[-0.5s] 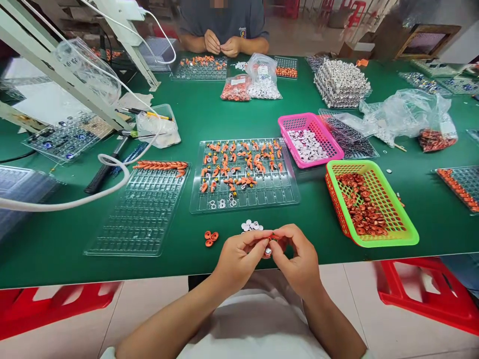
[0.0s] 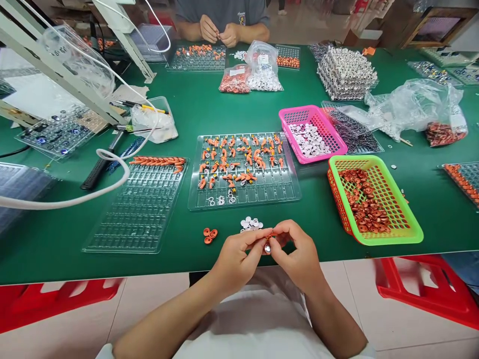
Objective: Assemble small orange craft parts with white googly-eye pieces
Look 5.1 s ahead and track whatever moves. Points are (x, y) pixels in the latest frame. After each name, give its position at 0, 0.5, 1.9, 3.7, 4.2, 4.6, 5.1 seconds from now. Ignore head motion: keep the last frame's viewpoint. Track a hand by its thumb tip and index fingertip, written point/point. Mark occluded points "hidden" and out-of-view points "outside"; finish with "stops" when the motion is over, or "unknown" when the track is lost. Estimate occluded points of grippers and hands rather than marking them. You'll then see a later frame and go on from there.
small orange craft part with eye piece: (268, 244) (268, 244) hidden hidden hidden (265, 238) (262, 231)

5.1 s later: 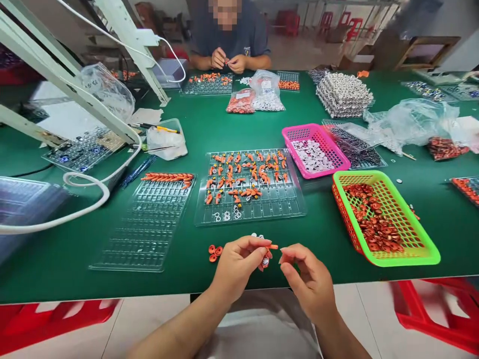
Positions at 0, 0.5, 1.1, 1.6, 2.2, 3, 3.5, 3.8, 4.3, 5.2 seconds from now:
small orange craft part with eye piece: (269, 250) (272, 245) (275, 248) (278, 250) (276, 248) (274, 260) (274, 262) (273, 267) (276, 270) (277, 273)
left hand: (271, 250)/(273, 247) (268, 247)/(274, 244) (270, 252)/(278, 245) (272, 254)/(279, 247) (271, 253)/(281, 244) (275, 265)/(276, 261) (274, 267)/(275, 263) (273, 269)/(276, 267) (271, 273)/(279, 271) (270, 276)/(278, 275)
right hand: (285, 265)/(282, 257) (282, 258)/(267, 254) (277, 260)/(277, 253) (278, 262)/(279, 254) (278, 261)/(274, 253) (278, 268)/(277, 259) (278, 267)/(275, 258) (279, 271)/(275, 263) (281, 274)/(276, 264) (282, 278)/(277, 268)

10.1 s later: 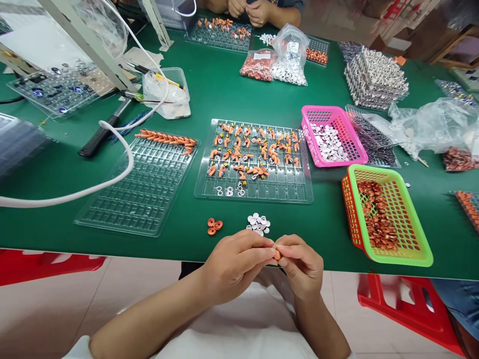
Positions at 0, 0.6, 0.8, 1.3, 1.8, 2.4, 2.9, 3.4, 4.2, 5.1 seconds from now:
small orange craft part with eye piece: (277, 254) (276, 251) (277, 248) (278, 248) (277, 249) (275, 250) (276, 254) (274, 251) (273, 248) (270, 242)
left hand: (268, 256)/(278, 257) (266, 254)/(279, 254) (268, 252)/(282, 248) (268, 253)/(283, 248) (266, 256)/(282, 250) (263, 255)/(280, 250) (265, 256)/(280, 256) (264, 253)/(278, 252) (266, 251)/(275, 248) (265, 244)/(274, 240)
right hand: (280, 260)/(281, 253) (280, 255)/(278, 247) (280, 253)/(278, 244) (281, 254)/(280, 244) (279, 253)/(277, 244) (278, 255)/(275, 245) (277, 259)/(279, 250) (277, 259)/(277, 247) (277, 255)/(274, 245) (276, 247)/(269, 238)

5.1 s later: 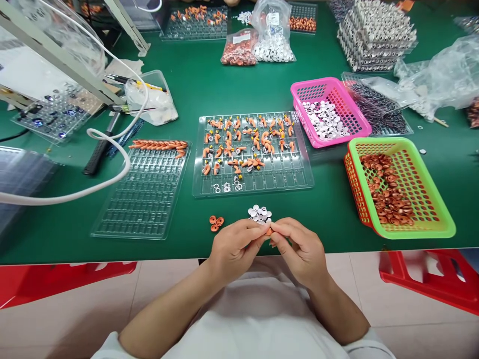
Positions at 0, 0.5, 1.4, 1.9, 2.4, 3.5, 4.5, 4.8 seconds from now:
small orange craft part with eye piece: (269, 231) (269, 233) (270, 232) (269, 234) (268, 235) (267, 239) (268, 244) (267, 246)
left hand: (264, 234)/(272, 230) (264, 236)/(274, 232) (265, 235)/(275, 231) (265, 236)/(272, 232) (263, 238)/(270, 237) (267, 244)/(271, 233) (271, 252)/(275, 235) (270, 252)/(275, 237)
right hand: (275, 236)/(267, 228) (274, 236)/(267, 232) (275, 234)/(269, 230) (273, 236)/(261, 226) (273, 241)/(261, 228) (275, 245)/(263, 236) (276, 254)/(263, 244) (276, 256)/(262, 249)

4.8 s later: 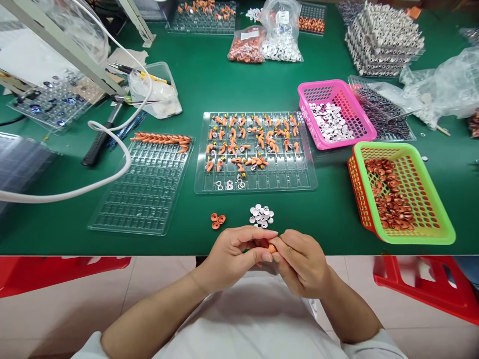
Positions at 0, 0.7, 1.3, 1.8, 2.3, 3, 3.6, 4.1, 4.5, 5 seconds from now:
small orange craft part with eye piece: (270, 246) (269, 244) (266, 235) (265, 243) (264, 244) (263, 239) (268, 236) (276, 237) (278, 243) (276, 244)
left hand: (274, 253)/(279, 237) (272, 250)/(278, 236) (266, 240)/(272, 227) (265, 252)/(271, 235) (265, 249)/(272, 235) (261, 244)/(268, 232) (267, 242)/(265, 236) (272, 240)/(280, 238) (269, 244)/(280, 245) (268, 243)/(276, 245)
right hand: (279, 256)/(266, 249) (277, 254)/(265, 245) (272, 242)/(261, 235) (272, 249)/(261, 247) (272, 254)/(259, 243) (269, 246)/(257, 238) (276, 242)/(262, 226) (281, 242)/(275, 230) (283, 247)/(278, 237) (282, 245)/(276, 236)

